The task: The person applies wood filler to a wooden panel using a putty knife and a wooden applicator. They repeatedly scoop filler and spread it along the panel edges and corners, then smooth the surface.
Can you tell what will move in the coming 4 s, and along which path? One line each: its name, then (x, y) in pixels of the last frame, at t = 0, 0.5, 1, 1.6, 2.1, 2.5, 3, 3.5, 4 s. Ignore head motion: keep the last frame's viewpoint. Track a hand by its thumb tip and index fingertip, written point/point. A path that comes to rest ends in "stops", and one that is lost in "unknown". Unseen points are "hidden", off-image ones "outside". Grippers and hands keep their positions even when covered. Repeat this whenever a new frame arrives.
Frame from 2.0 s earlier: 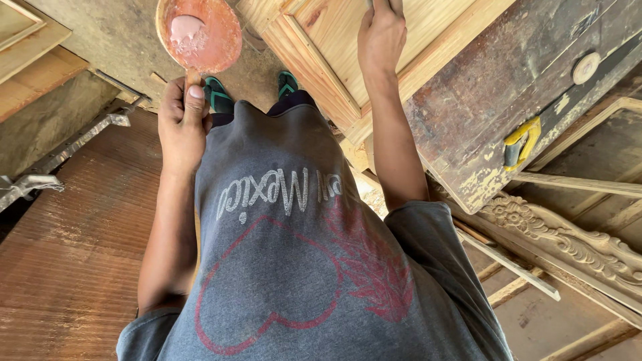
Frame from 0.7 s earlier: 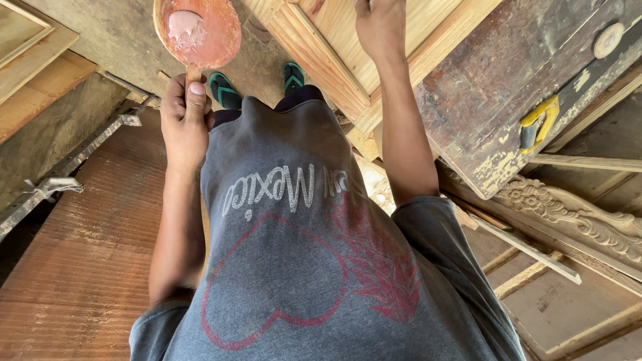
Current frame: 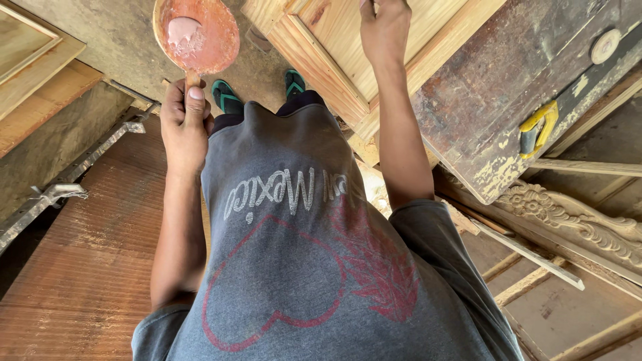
round wooden paddle with pink filler: (197, 36) (199, 36) (205, 36) (203, 38) (213, 38) (206, 43) (212, 43) (215, 47) (279, 36)
putty knife with dark handle: hidden hidden hidden outside (364, 4) (346, 19) (339, 27) (367, 3) (356, 25)
left hand: (196, 86)/(203, 87) (199, 86)/(208, 87) (204, 87)/(212, 87) (204, 88)/(212, 89) (211, 87)/(219, 86) (209, 93)/(217, 93) (213, 92)/(220, 91) (216, 95)/(223, 95) (261, 74)/(268, 79)
right hand: outside outside/(372, 3) (370, 13)/outside outside (368, 15)/outside (357, 29)/(354, 8) (348, 42)/(344, 21) (376, 9)/outside (366, 37)/(362, 19)

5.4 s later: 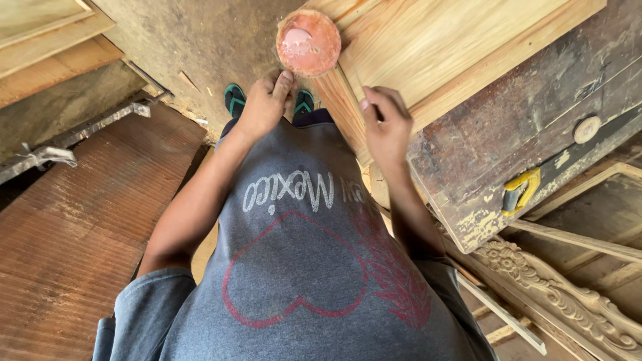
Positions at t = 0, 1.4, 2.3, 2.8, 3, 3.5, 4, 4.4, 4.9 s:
round wooden paddle with pink filler: (307, 45) (280, 26) (259, 15) (242, 6) (257, 8) outside outside outside outside
putty knife with dark handle: (369, 100) (321, 67) (319, 58) (339, 66) (337, 57) (403, 99) (322, 108) (342, 94) (361, 121)
left hand: (289, 72)/(292, 90) (250, 59)/(272, 87) (229, 59)/(254, 86) (219, 58)/(247, 83) (227, 57)/(252, 82) (64, 53)/(124, 66) (139, 43)/(174, 64) (102, 29)/(136, 55) outside
right hand: (365, 99)/(367, 86) (325, 83)/(329, 69) (328, 77)/(320, 60) (337, 79)/(335, 65) (341, 80)/(341, 70) (372, 98)/(379, 98) (319, 119)/(321, 129) (327, 100)/(314, 105) (558, 232)/(545, 237)

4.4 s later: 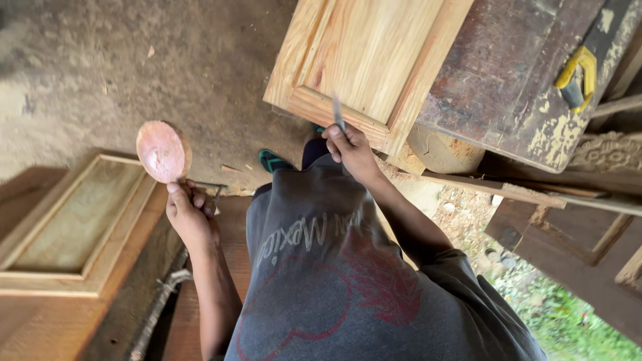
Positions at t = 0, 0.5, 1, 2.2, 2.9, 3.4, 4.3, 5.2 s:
round wooden paddle with pink filler: (164, 153) (169, 48) outside (319, 22) (357, 65) (363, 36) (368, 35) (374, 55)
putty knife with dark handle: (339, 115) (357, 139) (417, 216) (351, 163) (341, 130) (337, 83) (348, 52) (354, 103)
left hand: (167, 183)/(192, 185) (156, 86)/(182, 101) outside/(201, 21) (283, 29)/(282, 38) (332, 50)/(321, 58) (342, 9)/(325, 13) (344, 4)/(332, 9) (349, 36)/(337, 35)
right hand: (331, 127)/(324, 136) (580, 132)/(560, 149) (620, 272)/(621, 339) (341, 169)/(349, 167) (327, 142)/(346, 136) (328, 88)/(338, 91) (330, 58)/(347, 60) (338, 106)/(355, 110)

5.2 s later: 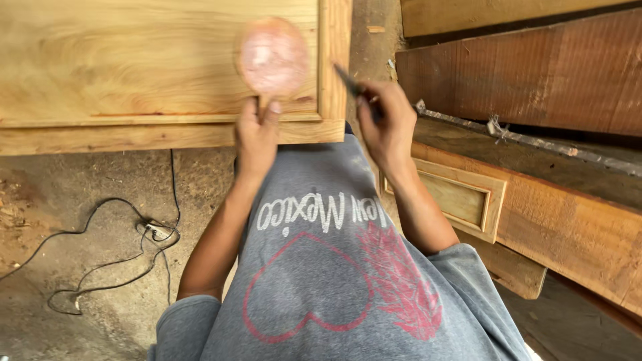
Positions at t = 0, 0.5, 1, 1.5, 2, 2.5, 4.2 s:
round wooden paddle with pink filler: (272, 59) (215, 31) (207, 35) (203, 43) (265, 35) stops
putty knife with dark handle: (352, 86) (366, 23) (318, 90) (362, 41) (352, 22) (344, 6) hidden
left hand: (276, 102)/(274, 108) (226, 66)/(245, 75) (211, 73)/(234, 86) (240, 85)/(252, 89) (276, 78)/(265, 82) stops
right hand: (361, 102)/(362, 84) (358, 25)/(361, 12) (296, 121)/(294, 86) (346, 57)/(361, 40) (359, 16)/outside (359, 19)/outside (352, 21)/(355, 28)

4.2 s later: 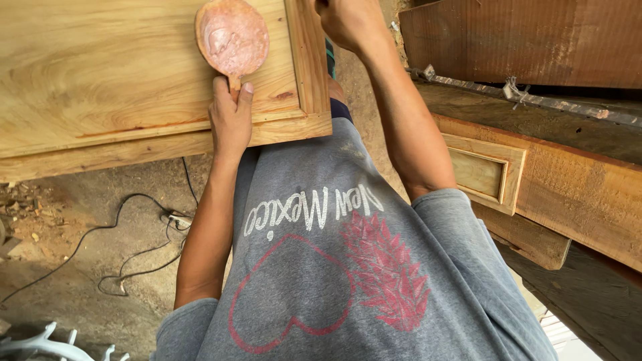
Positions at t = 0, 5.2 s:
round wooden paddle with pink filler: (232, 39) (238, 88)
left hand: (248, 83)/(236, 89) (253, 123)/(232, 114)
right hand: (323, 3)/(328, 10) (341, 81)/(332, 77)

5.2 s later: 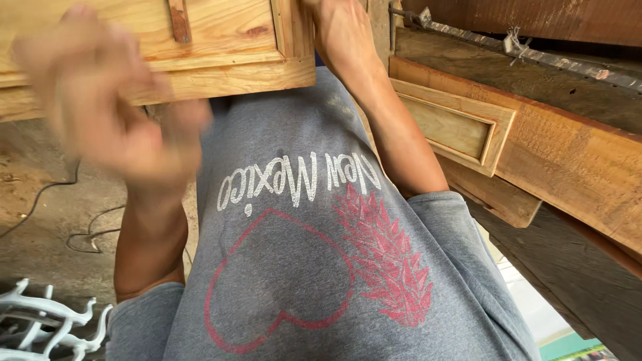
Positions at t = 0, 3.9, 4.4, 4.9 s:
round wooden paddle with pink filler: (179, 10) hidden (222, 20) (239, 40)
putty knife with dark handle: hidden (315, 4) (287, 41) (251, 69)
right hand: (326, 18)/(315, 11) (341, 2)/outside (318, 57)/(299, 37) (283, 87)/(260, 68)

